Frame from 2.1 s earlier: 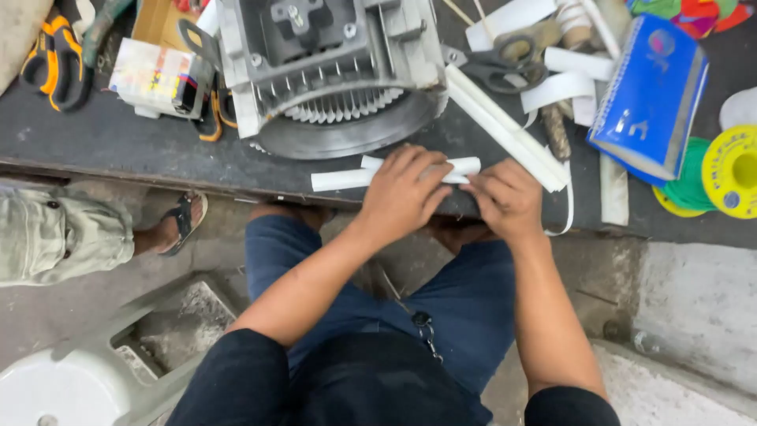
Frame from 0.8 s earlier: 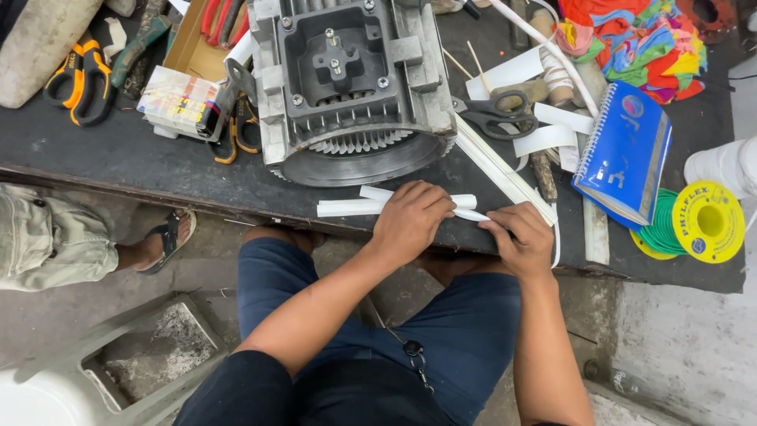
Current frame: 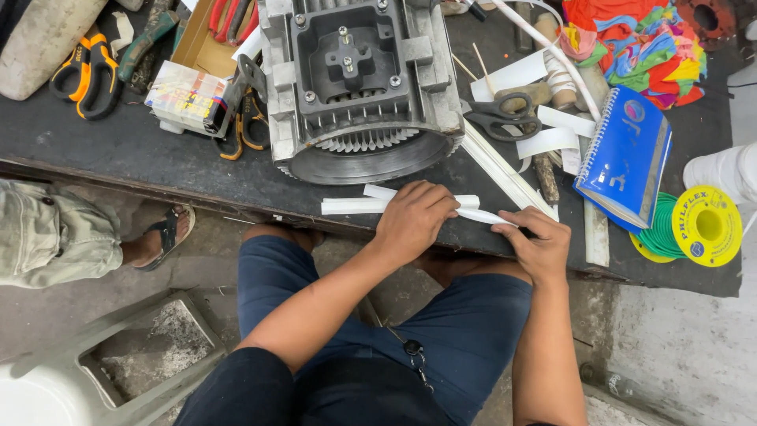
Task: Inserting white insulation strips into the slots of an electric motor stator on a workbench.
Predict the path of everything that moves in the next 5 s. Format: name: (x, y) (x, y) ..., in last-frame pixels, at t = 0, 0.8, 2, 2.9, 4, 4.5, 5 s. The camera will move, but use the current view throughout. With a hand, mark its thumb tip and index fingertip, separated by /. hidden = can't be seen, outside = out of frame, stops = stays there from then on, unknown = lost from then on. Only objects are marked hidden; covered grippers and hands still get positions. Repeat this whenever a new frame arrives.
left hand: (457, 209)/(450, 211) (473, 222)/(475, 209) (475, 218)/(472, 206) (463, 213)/(461, 215) (472, 216)/(466, 199) (455, 206)/(462, 207) (460, 204)/(464, 195)
right hand: (492, 222)/(501, 214) (489, 222)/(501, 219) (486, 212)/(488, 215) (483, 215)/(483, 219) (484, 209)/(485, 208) (473, 212)/(475, 210) (481, 209)/(485, 206)

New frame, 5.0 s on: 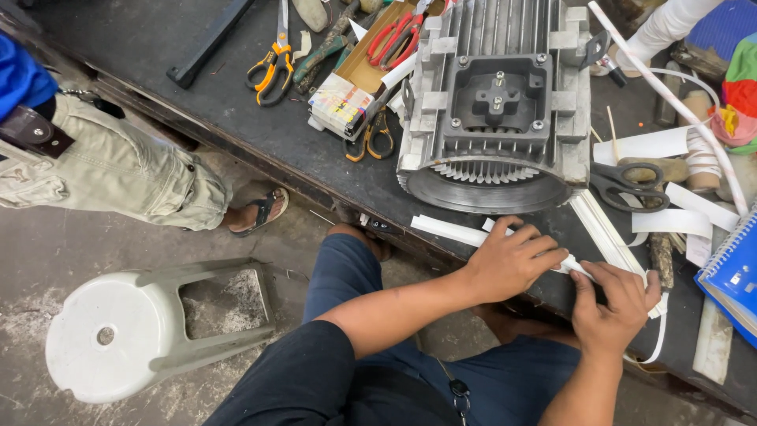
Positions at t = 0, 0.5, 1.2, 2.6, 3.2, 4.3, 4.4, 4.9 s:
folded white insulation strip: (551, 258) (550, 260) (557, 261) (566, 262) stops
left hand: (556, 258)/(564, 250) (551, 259)/(557, 255) (539, 256)/(550, 261) (559, 260)/(563, 251) (545, 255)/(561, 257) (558, 261)/(560, 255) stops

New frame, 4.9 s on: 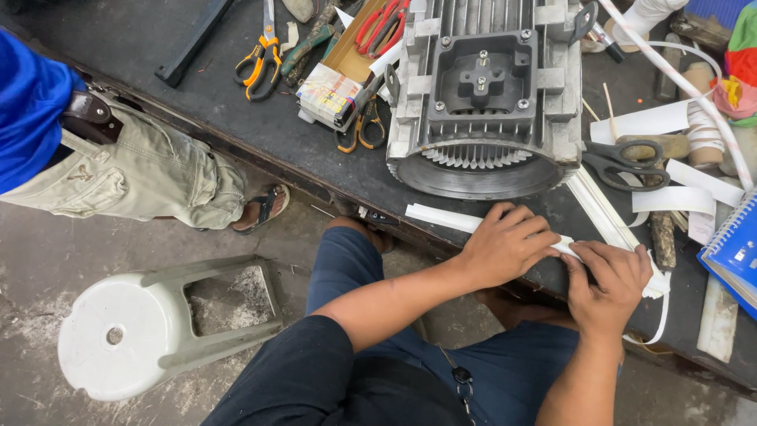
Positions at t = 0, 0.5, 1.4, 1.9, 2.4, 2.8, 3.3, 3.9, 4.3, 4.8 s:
left hand: (556, 248)/(553, 240) (557, 250)/(554, 241) (428, 235)/(431, 215) (414, 211)/(425, 200) (423, 219)/(429, 203) (419, 219)/(436, 204) (418, 219)/(440, 206) (431, 225)/(436, 215) stops

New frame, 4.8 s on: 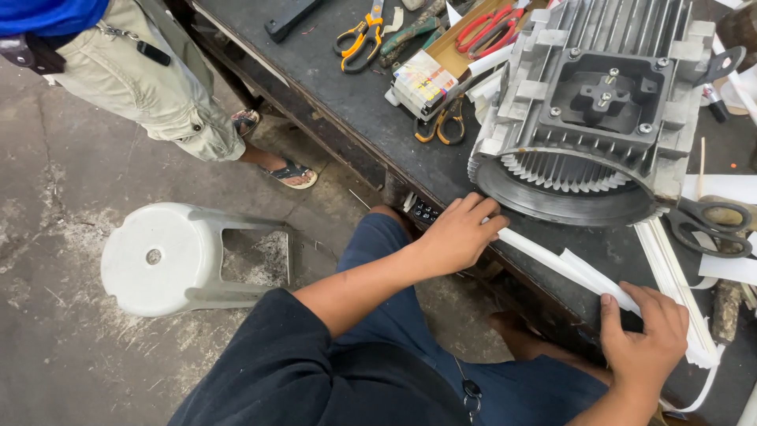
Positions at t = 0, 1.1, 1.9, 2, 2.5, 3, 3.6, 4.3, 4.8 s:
left hand: (493, 232)/(501, 224) (493, 240)/(501, 226) (495, 239)/(502, 225) (494, 239)/(501, 225) (494, 239)/(500, 226) (494, 239)/(500, 227) (492, 239)/(499, 227) (493, 240)/(499, 228) (493, 249)/(501, 230)

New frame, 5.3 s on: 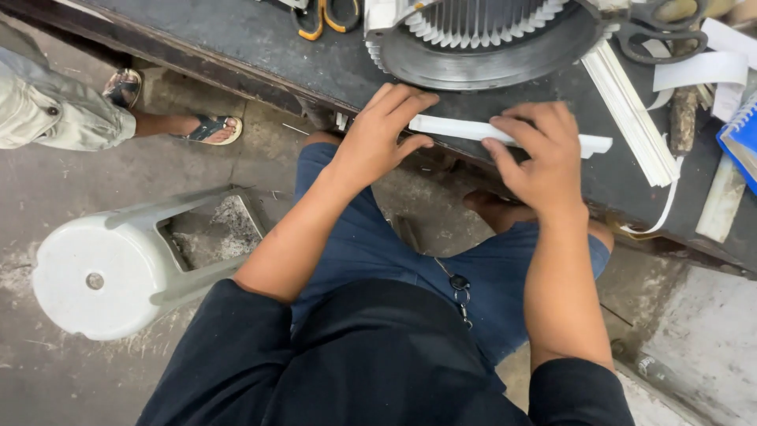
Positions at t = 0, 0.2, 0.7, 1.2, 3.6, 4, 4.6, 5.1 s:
stack of nested white insulation strips: (503, 134) (489, 134) (496, 135) (568, 88) hidden outside outside outside
left hand: (435, 143)/(437, 101) (432, 135)/(436, 110) (431, 134)/(435, 125) (474, 133)/(469, 58) (548, 238)/(557, 229) (548, 230)/(549, 221) (563, 210)/(552, 202) (578, 210)/(566, 206)
right hand: (484, 134)/(493, 123) (471, 134)/(478, 124) (465, 146)/(479, 125) (594, 119)/(570, 112) unknown

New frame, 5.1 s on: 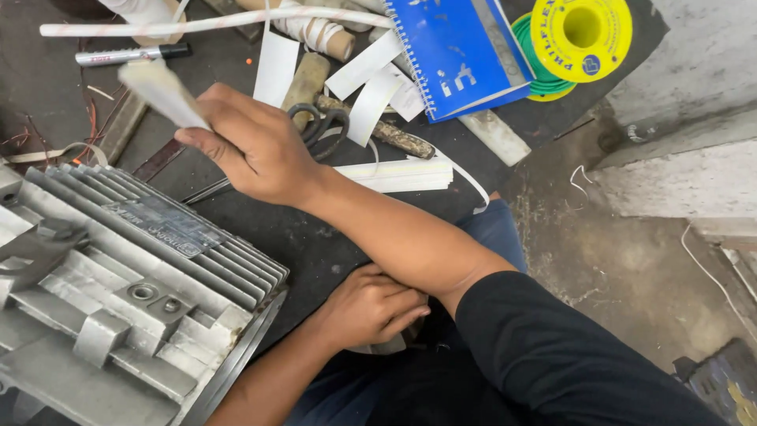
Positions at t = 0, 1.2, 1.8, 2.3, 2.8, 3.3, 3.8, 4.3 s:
stack of nested white insulation strips: (172, 98) (126, 173) (125, 198) (367, 268) (339, 370) (346, 382) (311, 386) (307, 390)
left hand: (426, 309)/(419, 305) (417, 313)/(412, 305) (416, 314)/(404, 309) (434, 331)/(409, 325) (402, 353)/(396, 344) (407, 344)/(408, 340) (406, 337)/(404, 332) outside
right hand: (189, 140)/(175, 118) (172, 147)/(220, 149) (175, 140)/(210, 145) (419, 220)/(409, 211) (351, 298)/(334, 289) (348, 307)/(331, 291) (339, 310)/(325, 290) (403, 188)/(391, 177)

